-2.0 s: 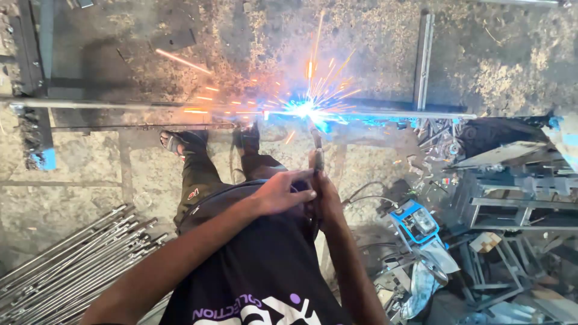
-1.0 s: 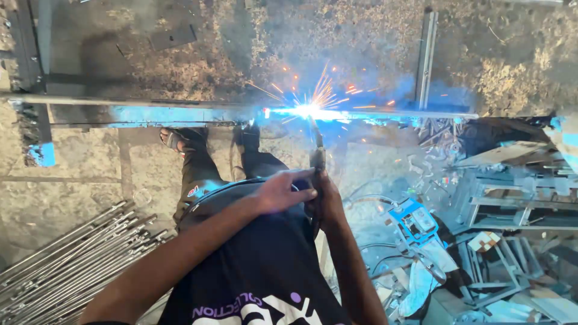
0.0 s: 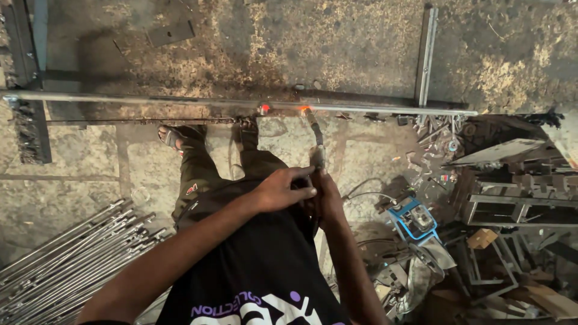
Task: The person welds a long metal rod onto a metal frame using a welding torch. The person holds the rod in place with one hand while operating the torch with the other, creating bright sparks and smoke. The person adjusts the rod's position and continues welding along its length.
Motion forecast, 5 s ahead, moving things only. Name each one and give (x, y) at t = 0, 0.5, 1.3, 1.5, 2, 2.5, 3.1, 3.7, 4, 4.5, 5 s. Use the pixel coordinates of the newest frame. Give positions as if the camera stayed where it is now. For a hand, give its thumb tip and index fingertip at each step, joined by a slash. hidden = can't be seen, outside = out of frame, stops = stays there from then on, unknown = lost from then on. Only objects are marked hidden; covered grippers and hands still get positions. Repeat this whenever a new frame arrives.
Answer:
left hand: (313, 193)/(313, 168) (312, 192)/(314, 172) (312, 192)/(313, 170) (315, 190)/(319, 168) (315, 190)/(319, 167) (312, 194)/(312, 168) (323, 197)/(323, 171) (320, 206)/(321, 176) (310, 206)/(314, 176) (309, 199)/(314, 175) (308, 199)/(313, 176)
right hand: (326, 172)/(305, 167) (325, 170)/(309, 176) (323, 168)/(305, 172) (330, 169)/(315, 178) (326, 170)/(312, 165) (324, 173)/(302, 169) (332, 172)/(315, 178) (333, 179)/(322, 187) (324, 176)/(310, 183) stops

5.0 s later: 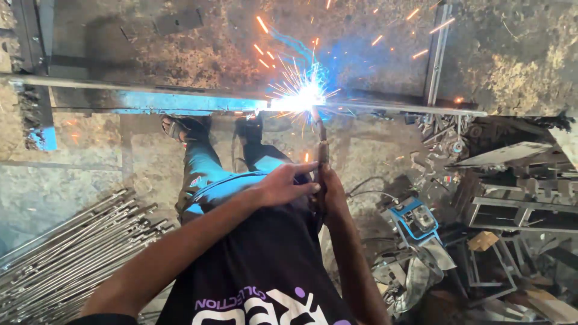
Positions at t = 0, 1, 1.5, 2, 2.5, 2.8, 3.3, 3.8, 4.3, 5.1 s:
welding torch: (322, 154) (321, 153) (330, 163) (332, 168) (334, 162) (333, 160) (335, 159) (334, 159) (334, 160) (334, 165)
left hand: (315, 189)/(319, 167) (315, 187)/(321, 165) (301, 194)/(307, 174) (316, 209)/(326, 179) (324, 207)/(335, 174) (325, 203)/(335, 170) (325, 202)/(334, 170) (327, 202)/(333, 169) (324, 201)/(331, 170) (319, 200)/(328, 173)
right hand: (327, 166)/(314, 171) (328, 165)/(316, 176) (337, 174)/(324, 185) (339, 180)/(325, 188) (347, 174)/(326, 176) (346, 171)/(324, 176) (347, 169)/(322, 175) (347, 170)/(321, 172) (347, 170)/(321, 169) (340, 178)/(322, 179)

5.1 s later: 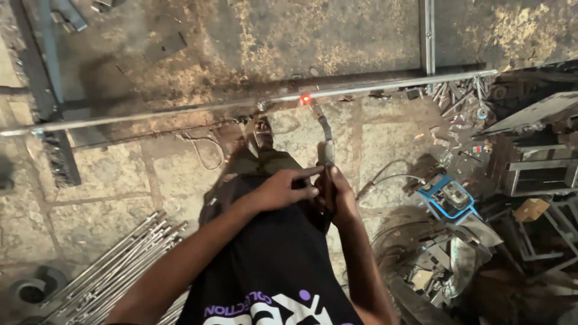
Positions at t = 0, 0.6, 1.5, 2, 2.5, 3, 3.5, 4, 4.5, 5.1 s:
welding torch: (328, 156) (341, 232) (322, 239) (322, 237) (310, 233) (312, 232) (312, 231) (310, 229) (312, 228) (334, 222)
long metal rod: (242, 105) (242, 105) (238, 101) (237, 97) (235, 101) (239, 98) (237, 98) (234, 99) (237, 98) (254, 96)
left hand: (314, 194)/(322, 166) (217, 145)/(217, 137) (200, 108)/(198, 98) (201, 109)/(199, 96) (199, 109)/(197, 102) (197, 106)/(199, 99) (191, 101)/(189, 101) (192, 105)/(193, 93) (195, 103)/(197, 97) (202, 105)/(201, 103)
right hand: (337, 169)/(320, 172) (340, 247)/(326, 252) (320, 254)/(310, 251) (319, 250)/(309, 250) (311, 245)/(303, 245) (310, 245)/(301, 244) (309, 243)/(300, 243) (310, 243)/(300, 244) (311, 242)/(301, 245) (330, 232)/(321, 231)

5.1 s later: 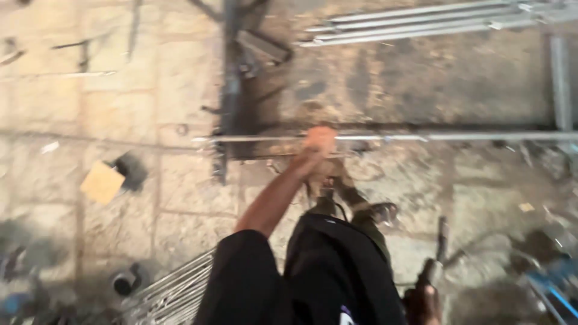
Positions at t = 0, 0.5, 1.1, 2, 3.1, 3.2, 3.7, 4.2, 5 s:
welding torch: (431, 273) (435, 261) (431, 262) (407, 259) (455, 271) (459, 268) (542, 288) outside outside
long metal rod: (366, 137) (356, 133) (355, 134) (345, 127) (351, 130) stops
left hand: (319, 140)/(317, 139) (328, 135)/(328, 135) (323, 138)/(322, 138) (306, 124)/(303, 129) (345, 167)/(342, 150) (375, 190)/(376, 173) (505, 271)/(517, 254) outside (574, 241)/(563, 215)
right hand: (427, 282)/(414, 281) (436, 276)/(422, 267) (427, 274)/(415, 271) (409, 274)/(395, 276) (453, 282)/(438, 283) (458, 287)/(442, 286) (550, 305)/(523, 301) outside/(574, 244) outside/(574, 224)

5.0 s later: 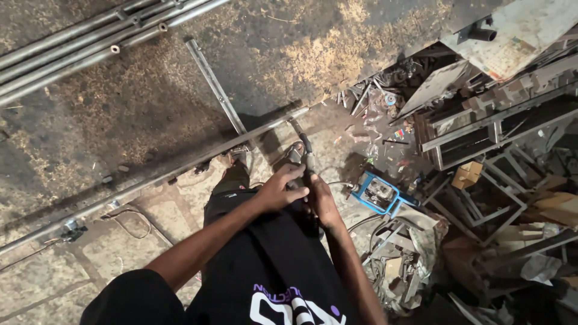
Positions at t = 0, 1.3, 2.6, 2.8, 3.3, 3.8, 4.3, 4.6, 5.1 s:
right hand: (315, 175)/(300, 179) (316, 170)/(301, 169) (314, 167)/(302, 173) (315, 167)/(302, 171) (316, 168)/(302, 168) (316, 167)/(303, 178) (317, 168)/(307, 183) (317, 166)/(309, 183) (314, 164)/(303, 173)

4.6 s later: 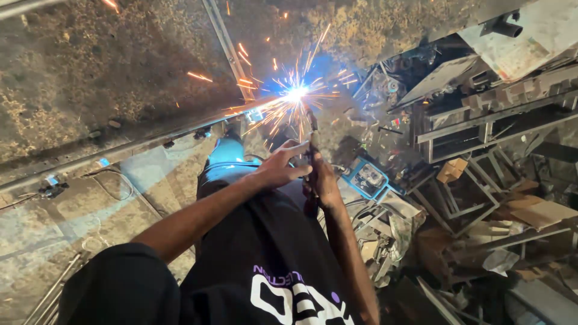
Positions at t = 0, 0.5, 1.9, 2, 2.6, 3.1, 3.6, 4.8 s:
welding torch: (313, 144) (312, 142) (313, 141) (313, 141) (326, 145) (351, 157) (370, 152) (386, 126)
left hand: (309, 170)/(310, 143) (306, 169)/(308, 143) (309, 166)/(314, 139) (309, 166)/(312, 139) (300, 162)/(300, 143) (210, 123)/(202, 112) (203, 125)/(198, 120) (193, 123)/(186, 124)
right hand: (321, 154)/(309, 170) (318, 152)/(305, 159) (319, 150)/(308, 159) (319, 150)/(308, 159) (331, 156)/(317, 162) (357, 169)/(341, 182) (381, 165)/(358, 166) (399, 132)/(387, 151)

